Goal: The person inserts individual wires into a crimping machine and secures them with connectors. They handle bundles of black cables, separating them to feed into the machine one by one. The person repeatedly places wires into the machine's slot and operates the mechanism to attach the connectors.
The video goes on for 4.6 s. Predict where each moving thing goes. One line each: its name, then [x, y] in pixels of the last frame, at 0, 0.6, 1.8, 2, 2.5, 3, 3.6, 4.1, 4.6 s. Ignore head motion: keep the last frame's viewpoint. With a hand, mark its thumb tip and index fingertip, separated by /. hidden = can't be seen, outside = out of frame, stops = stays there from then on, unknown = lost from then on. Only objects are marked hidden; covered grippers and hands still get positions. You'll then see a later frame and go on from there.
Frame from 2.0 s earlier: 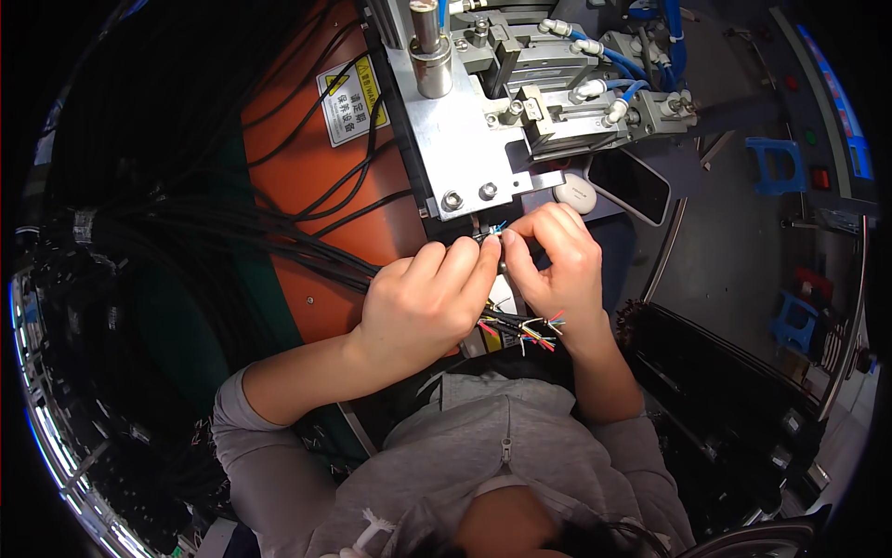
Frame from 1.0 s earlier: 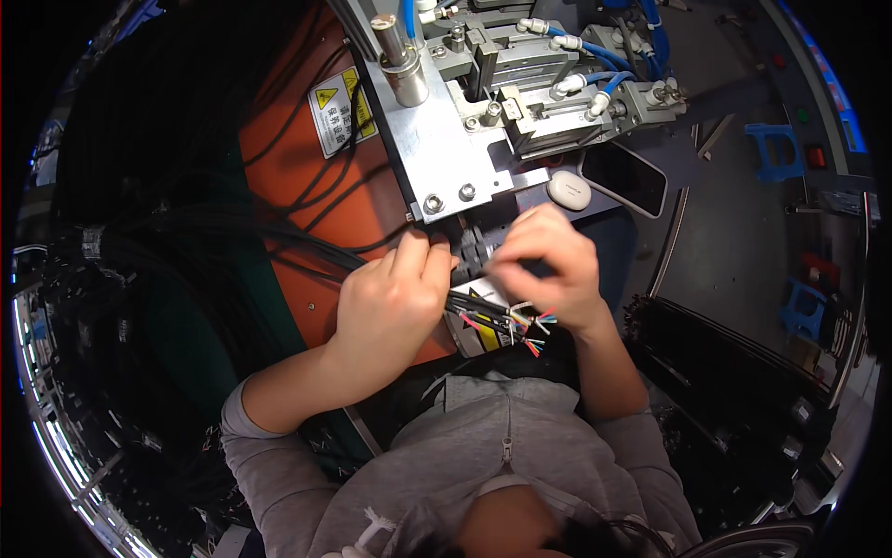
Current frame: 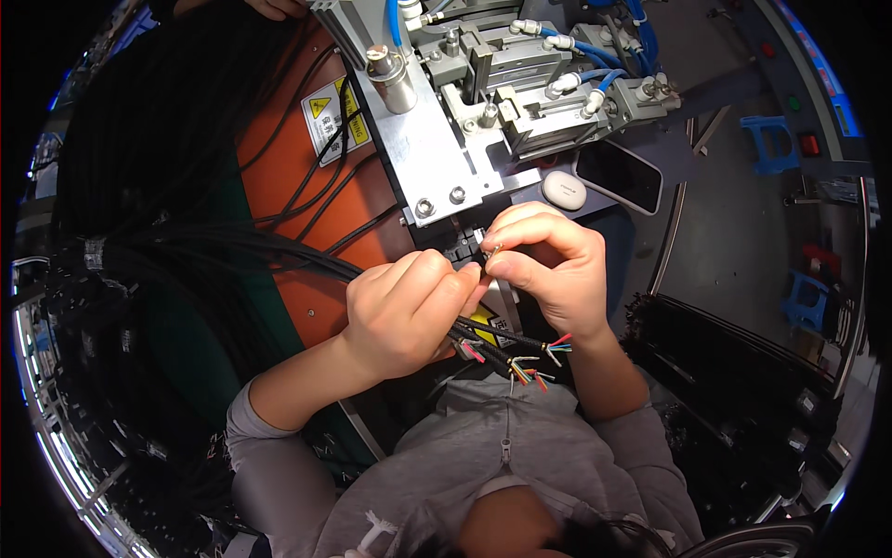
bundle of black cables: [321, 261] [323, 264] [327, 268] [321, 261] [316, 259] [314, 260] [296, 255] stops
black cable with colored wire ends: [484, 272] [479, 263] [478, 237] [478, 236] [369, 234] stops
black cable with colored wire ends: hidden hidden hidden hidden [487, 284] [489, 263] [476, 257] stops
left hand: [478, 286]/[467, 271] [471, 280]/[459, 274] [457, 270]/[471, 241] [453, 264]/[464, 243] [451, 274]/[447, 252] [475, 283]/[466, 262] stops
right hand: [483, 268]/[488, 253] [489, 255]/[508, 248] [496, 229]/[498, 232] [494, 229]/[495, 233] [522, 296]/[526, 269] [483, 275]/[508, 244] [481, 265]/[480, 251] [486, 259]/[489, 244] [489, 255]/[491, 243]

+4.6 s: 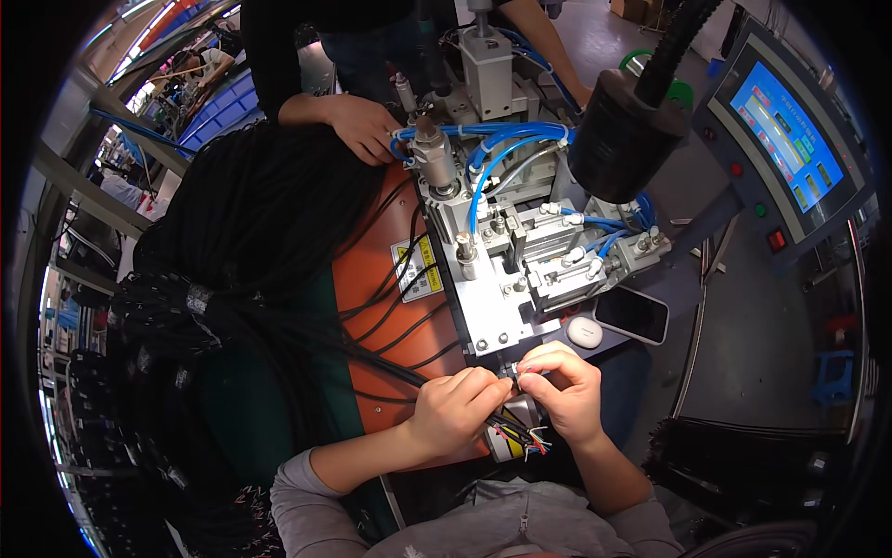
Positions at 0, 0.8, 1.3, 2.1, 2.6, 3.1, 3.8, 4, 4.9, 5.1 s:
bundle of black cables: [383, 364] [394, 368] [392, 368] [398, 379] [396, 373] [396, 375] [399, 367] [393, 370] [394, 364] [398, 374]
black cable with colored wire ends: [514, 381] [516, 379] [516, 372] [510, 366] [509, 367] [508, 368] [433, 355] stops
black cable with colored wire ends: hidden hidden hidden hidden hidden hidden [528, 370] [519, 387] [514, 375] [519, 377]
left hand: [504, 398]/[506, 385] [504, 411]/[506, 383] [497, 396]/[505, 378] [494, 388]/[514, 370] [494, 391]/[507, 371] [484, 393]/[488, 380] [516, 419]/[526, 385] [509, 409]/[512, 377] [495, 396]/[505, 382] [498, 411]/[518, 383]
right hand: [519, 379]/[521, 371] [518, 382]/[523, 372] [530, 377]/[540, 373] [530, 365]/[533, 366] [527, 363]/[529, 358] [528, 364]/[531, 360] [547, 390]/[548, 379] [515, 397]/[525, 382] [527, 381]/[539, 380] [537, 377]/[539, 374]

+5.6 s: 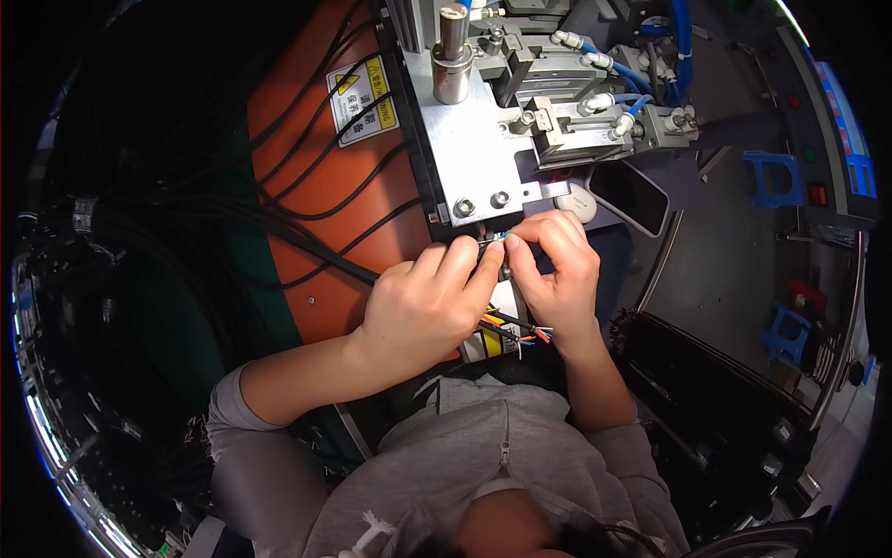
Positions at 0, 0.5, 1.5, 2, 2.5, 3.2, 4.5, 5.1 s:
bundle of black cables: [332, 257] [321, 247] [320, 243] [323, 245] [334, 251] [337, 254] [309, 213] [286, 224]
black cable with colored wire ends: [488, 241] [485, 235] [386, 229] [386, 229] [386, 229] [386, 229] hidden hidden
black cable with colored wire ends: hidden hidden [499, 269] [490, 260] [490, 239] [485, 242] hidden [390, 226]
left hand: [466, 270]/[494, 244] [463, 264]/[476, 244] [486, 286]/[487, 268] [468, 279]/[475, 267] [472, 279]/[501, 247] [470, 269]/[489, 244] [441, 264]/[453, 247] [433, 296]/[452, 257]
right hand: [514, 238]/[519, 240] [507, 228]/[512, 231] [497, 272]/[513, 256] [505, 259]/[519, 255] [514, 240]/[519, 235] [510, 238]/[518, 241] [423, 302]/[439, 282] [470, 292]/[484, 273]

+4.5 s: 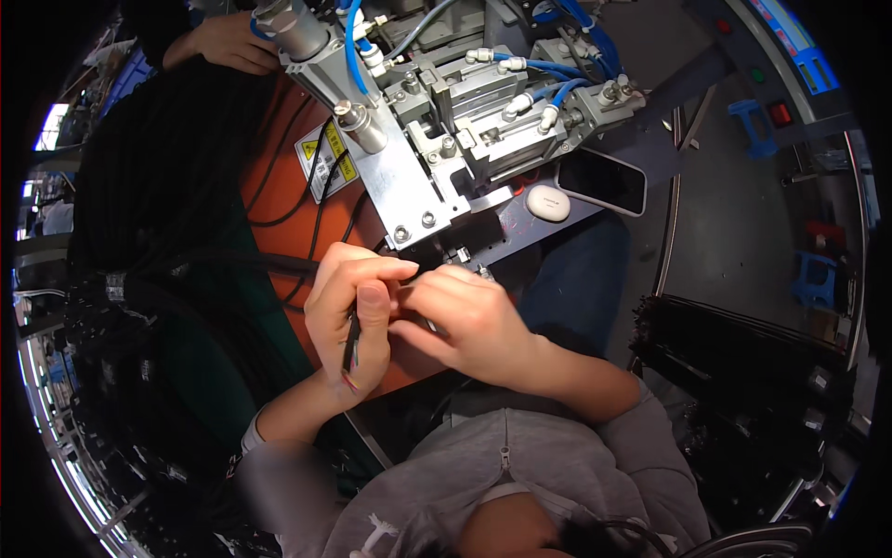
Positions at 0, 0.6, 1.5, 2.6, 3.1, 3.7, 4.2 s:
bundle of black cables: [286, 264] [278, 276] [308, 281] [323, 289] [325, 296] [329, 297] [325, 287]
black cable with colored wire ends: hidden hidden [455, 285] [467, 265] [471, 255] stops
left hand: [392, 284]/[409, 269] [409, 315]/[413, 278] [450, 300]/[439, 288] [449, 291]/[469, 271] [442, 293]/[457, 257] [444, 289]/[465, 259] [441, 288]/[456, 259]
right hand: [402, 321]/[412, 302] [438, 305]/[445, 286] [456, 287]/[459, 269] [486, 264]/[496, 258] [482, 257]/[487, 252] [483, 252]/[489, 250] [480, 249]/[484, 255]

